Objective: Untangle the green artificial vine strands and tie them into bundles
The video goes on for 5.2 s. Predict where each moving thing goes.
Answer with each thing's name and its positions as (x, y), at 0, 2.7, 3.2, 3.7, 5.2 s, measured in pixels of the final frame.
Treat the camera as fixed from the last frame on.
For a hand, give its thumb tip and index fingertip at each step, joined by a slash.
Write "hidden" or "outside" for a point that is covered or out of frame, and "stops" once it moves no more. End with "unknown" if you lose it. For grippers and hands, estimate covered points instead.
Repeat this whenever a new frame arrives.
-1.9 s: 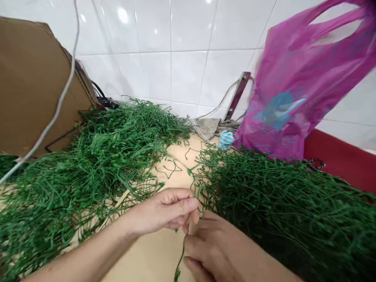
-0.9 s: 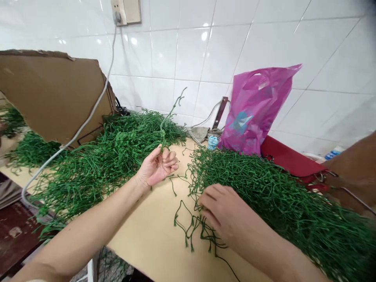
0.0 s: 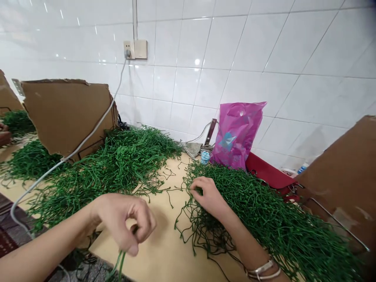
left hand: (134, 281)/(126, 252) (159, 160)/(163, 155) (163, 130)/(162, 132) (169, 149)/(169, 157) (143, 162)/(150, 145)

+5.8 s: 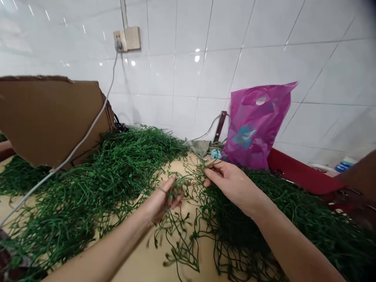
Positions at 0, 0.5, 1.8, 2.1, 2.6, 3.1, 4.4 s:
tangled bunch of green artificial vine strands: (181, 215) (175, 210) (189, 234) (182, 241) (186, 245) stops
left hand: (178, 174)/(182, 190) (177, 181)/(172, 187) (202, 213)/(205, 207) (195, 201)/(198, 204) (204, 214)/(205, 219) (203, 216)/(202, 221) (203, 218)/(200, 224)
right hand: (203, 167)/(202, 171) (206, 232)/(194, 215) (205, 219)/(206, 227) (217, 220)/(216, 201) (211, 219)/(206, 218) (208, 220)/(206, 223) (210, 221)/(207, 226)

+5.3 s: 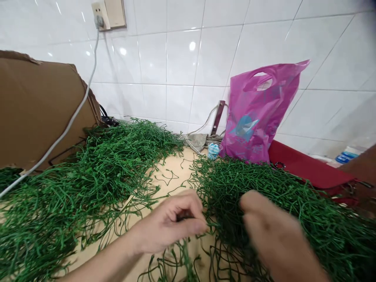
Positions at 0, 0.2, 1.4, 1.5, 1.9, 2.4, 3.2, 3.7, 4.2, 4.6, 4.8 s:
tangled bunch of green artificial vine strands: (182, 255) (172, 240) (183, 266) (182, 263) (173, 248) (171, 244) (171, 238) (174, 241) (176, 249) (170, 242) (171, 245)
left hand: (204, 220)/(194, 227) (180, 180)/(177, 192) (209, 225)/(206, 232) (205, 220)/(201, 226) (192, 197)/(191, 196) (190, 199)/(188, 203) (185, 189)/(182, 194) (188, 193)/(186, 199) (194, 197)/(191, 206) (183, 182)/(179, 193) (186, 186)/(183, 197)

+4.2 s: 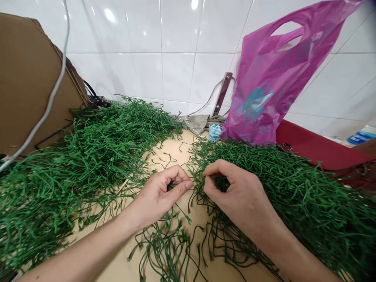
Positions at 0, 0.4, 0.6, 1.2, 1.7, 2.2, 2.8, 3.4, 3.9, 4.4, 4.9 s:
tangled bunch of green artificial vine strands: (172, 233) (165, 227) (166, 230) (167, 228) (172, 214) (164, 229) (171, 221) (174, 224) (175, 225) (181, 218) (171, 219)
left hand: (192, 181)/(188, 191) (180, 165)/(176, 177) (183, 170)/(180, 181) (191, 186)/(188, 187) (181, 167)/(177, 174) (189, 179)/(184, 183) (186, 182)/(186, 177) (187, 184)/(188, 188) (195, 179)/(192, 187) (189, 184)/(185, 188) (187, 178)/(186, 178)
right hand: (209, 180)/(202, 183) (258, 154)/(252, 151) (208, 175)/(205, 161) (191, 189)/(193, 203) (204, 191)/(206, 208) (179, 202)/(176, 195) (196, 179)/(191, 185) (199, 189)/(194, 190) (205, 183)/(204, 189) (221, 188)/(222, 196) (194, 184)/(189, 180)

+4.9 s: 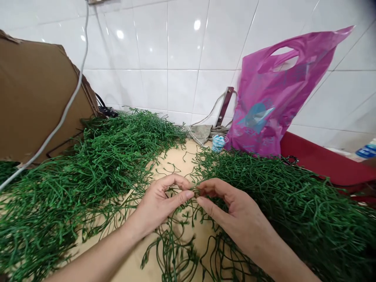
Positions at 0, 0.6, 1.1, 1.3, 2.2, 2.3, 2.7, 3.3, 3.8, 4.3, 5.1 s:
tangled bunch of green artificial vine strands: (176, 235) (183, 227) (173, 236) (174, 236) (176, 226) (179, 228) (183, 232) (180, 236) (179, 237) (172, 246) (174, 241)
left hand: (192, 191)/(190, 191) (190, 193)/(189, 196) (191, 194)/(186, 200) (189, 192)/(185, 199) (187, 181)/(185, 186) (190, 183)/(188, 187) (198, 195)/(193, 201) (201, 199)/(192, 207) (200, 202)/(191, 208) (205, 232)/(184, 227) (203, 205)/(187, 220)
right hand: (199, 198)/(194, 194) (203, 193)/(203, 193) (196, 196)/(195, 204) (198, 194)/(205, 212) (238, 190)/(233, 186) (218, 193)/(213, 183) (200, 197)/(194, 195) (202, 202)/(198, 205) (196, 204)/(190, 209) (198, 228)/(199, 254) (197, 207)/(198, 221)

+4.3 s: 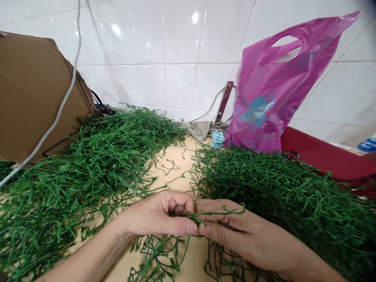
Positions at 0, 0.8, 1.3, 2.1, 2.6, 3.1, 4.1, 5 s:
tangled bunch of green artificial vine strands: (170, 243) (173, 237) (158, 253) (182, 213) (183, 216) (180, 225) (180, 222) (180, 236)
left hand: (204, 229)/(182, 223) (202, 200)/(187, 216) (186, 215)/(179, 225) (179, 174)/(180, 181) (186, 183)/(180, 178) (194, 196)/(185, 186) (193, 193)/(186, 186) (197, 203)/(197, 205)
right hand: (197, 225)/(198, 250) (197, 203)/(197, 217) (202, 221)/(221, 243) (257, 180)/(254, 175) (215, 195)/(203, 191) (201, 193)/(191, 185) (200, 189)/(194, 184) (200, 201)/(194, 200)

